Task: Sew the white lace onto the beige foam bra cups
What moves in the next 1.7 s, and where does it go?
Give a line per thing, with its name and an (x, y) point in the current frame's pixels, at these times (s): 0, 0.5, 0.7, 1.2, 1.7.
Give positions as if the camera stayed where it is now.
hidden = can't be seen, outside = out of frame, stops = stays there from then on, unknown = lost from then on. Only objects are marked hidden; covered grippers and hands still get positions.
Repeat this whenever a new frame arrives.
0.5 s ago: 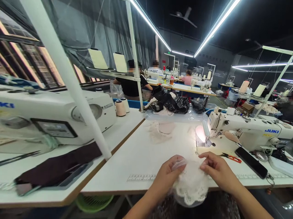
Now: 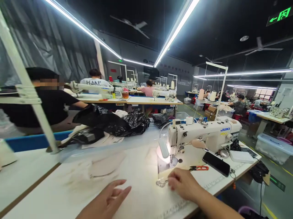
beige foam bra cup: (199, 144) (200, 158) (200, 165) (156, 207) (198, 154)

